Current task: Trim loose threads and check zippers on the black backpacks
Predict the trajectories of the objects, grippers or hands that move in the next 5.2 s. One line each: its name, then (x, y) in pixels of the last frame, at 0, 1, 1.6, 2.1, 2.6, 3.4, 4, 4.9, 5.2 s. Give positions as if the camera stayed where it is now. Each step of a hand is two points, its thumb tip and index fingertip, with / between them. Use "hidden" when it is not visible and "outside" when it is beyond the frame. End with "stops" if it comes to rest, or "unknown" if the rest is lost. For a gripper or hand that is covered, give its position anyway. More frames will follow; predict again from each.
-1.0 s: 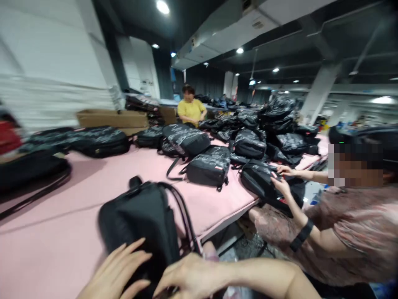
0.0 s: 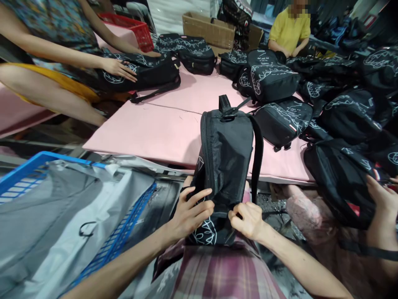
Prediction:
black backpack with white print: (223, 174) (225, 175) (224, 175) (213, 175) (217, 177) (210, 176) (209, 178) (212, 168) (214, 166)
small thread snips: (234, 213) (233, 216) (224, 220) hidden hidden (235, 181) (232, 180) (234, 119) (233, 119)
left hand: (209, 209)/(212, 214) (212, 208)/(213, 212) (209, 204)/(210, 211) (209, 175)/(211, 173) (223, 170)/(227, 170) (231, 171)/(227, 173) (231, 173)/(229, 175) (221, 107)/(217, 114) (229, 107)/(219, 113)
right hand: (232, 212)/(232, 219) (229, 217)/(229, 215) (221, 211)/(219, 212) unknown

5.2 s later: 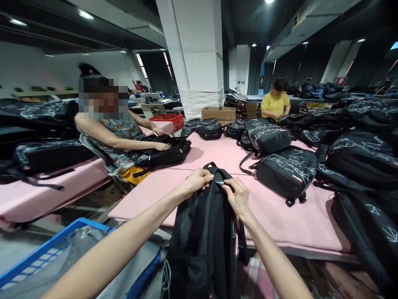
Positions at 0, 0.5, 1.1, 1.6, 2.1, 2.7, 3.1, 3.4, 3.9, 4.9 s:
black backpack with white print: (203, 238) (205, 236) (205, 235) (205, 236) (202, 237) (206, 235) (229, 196) (231, 199) (221, 200) (220, 202)
small thread snips: (223, 184) (224, 183) (223, 188) (223, 187) (224, 188) (248, 190) (277, 194) (277, 181) (261, 166) (244, 171)
left hand: (218, 176)/(210, 182) (217, 174)/(212, 182) (213, 180)/(213, 184) (213, 179)/(213, 184) (210, 169)/(206, 181) (200, 178)/(204, 176) (214, 197)/(219, 192) (221, 198)/(223, 190) (215, 170)/(218, 162) (227, 164)/(226, 170)
right hand: (225, 184)/(223, 183) (225, 184)/(222, 184) (226, 189)/(223, 187) (224, 187)/(221, 186) (225, 189)/(223, 188) (239, 191)/(247, 177) (268, 190)/(271, 178) (269, 178)/(269, 163) (254, 165)/(255, 168) (241, 172)/(244, 171)

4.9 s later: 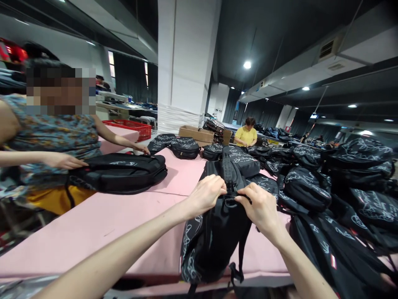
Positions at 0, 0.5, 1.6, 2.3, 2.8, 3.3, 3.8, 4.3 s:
black backpack with white print: (218, 224) (216, 223) (220, 223) (238, 207) (229, 206) (227, 209) (212, 222) (221, 242)
small thread snips: (239, 195) (239, 195) (245, 207) (257, 194) (261, 188) (252, 205) (259, 215) (257, 211)
left hand: (224, 189)/(223, 193) (208, 179)/(204, 190) (214, 171)/(208, 187) (249, 170)/(244, 180) unknown
right hand: (238, 195)/(238, 195) (239, 193)/(239, 195) (245, 207)/(242, 207) (259, 191)/(253, 185) (256, 187)/(257, 187) (266, 214)/(259, 198) (255, 220)/(254, 213) (253, 212)/(251, 209)

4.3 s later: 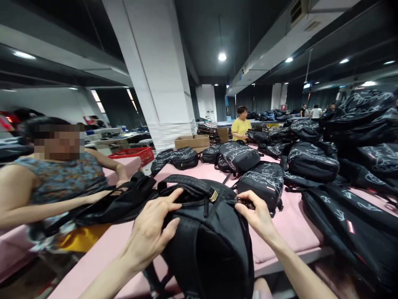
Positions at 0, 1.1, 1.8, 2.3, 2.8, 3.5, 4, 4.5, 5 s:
black backpack with white print: (205, 243) (204, 257) (196, 261) (197, 256) (196, 253) (194, 257) (197, 257) (201, 254) (201, 248)
small thread snips: (243, 202) (246, 205) (231, 204) (233, 201) (237, 205) (229, 220) (229, 189) (231, 188) (233, 186)
left hand: (174, 217)/(180, 209) (189, 219)/(194, 214) (199, 209)/(201, 209) (195, 209)/(202, 213) (202, 199)/(203, 205) (195, 200)/(205, 196) (209, 189)/(206, 198) (214, 201)/(214, 202) (219, 198)/(215, 195)
right hand: (238, 204)/(238, 201) (238, 206)/(236, 201) (221, 204)/(221, 211) (218, 203)/(226, 212) (233, 204)/(231, 200) (222, 206)/(221, 197) (219, 199)/(232, 207) (220, 197)/(232, 202) (221, 193)/(234, 198)

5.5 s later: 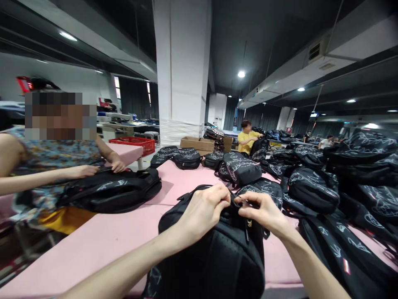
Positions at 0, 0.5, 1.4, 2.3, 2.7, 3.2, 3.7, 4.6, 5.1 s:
black backpack with white print: (210, 249) (208, 253) (202, 258) (204, 260) (205, 260) (204, 254) (197, 262) (199, 263) (204, 263)
small thread snips: (245, 202) (240, 207) (239, 205) (252, 201) (251, 200) (252, 196) (228, 193) (230, 192) (234, 189)
left hand: (226, 201)/(228, 206) (224, 201)/(226, 208) (220, 196)/(219, 205) (213, 189)/(206, 198) (211, 189)/(203, 197) (197, 196)/(201, 194) (198, 204)/(195, 207) (199, 202)/(204, 200) (228, 267)/(217, 254)
right hand: (238, 210)/(236, 205) (248, 208)/(242, 202) (243, 206)/(243, 208) (238, 208)/(239, 212) (236, 208)/(238, 212) (238, 202)/(241, 208) (217, 200)/(227, 204) (218, 200)/(228, 203) (223, 202)/(234, 204)

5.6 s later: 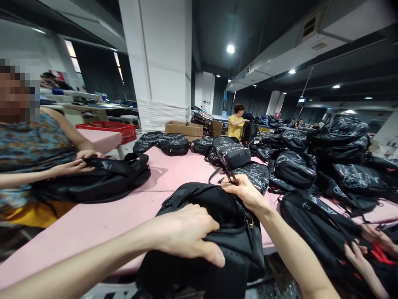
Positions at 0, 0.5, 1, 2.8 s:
black backpack with white print: (205, 245) (211, 243) (210, 242) (232, 229)
small thread snips: (231, 177) (234, 179) (237, 180) (249, 188)
left hand: (223, 265)/(208, 249) (227, 220)/(228, 225) (226, 206)/(212, 219) unknown
right hand: (221, 190)/(227, 193) (223, 186)/(222, 192) (228, 185)/(224, 184) (240, 196)/(244, 201)

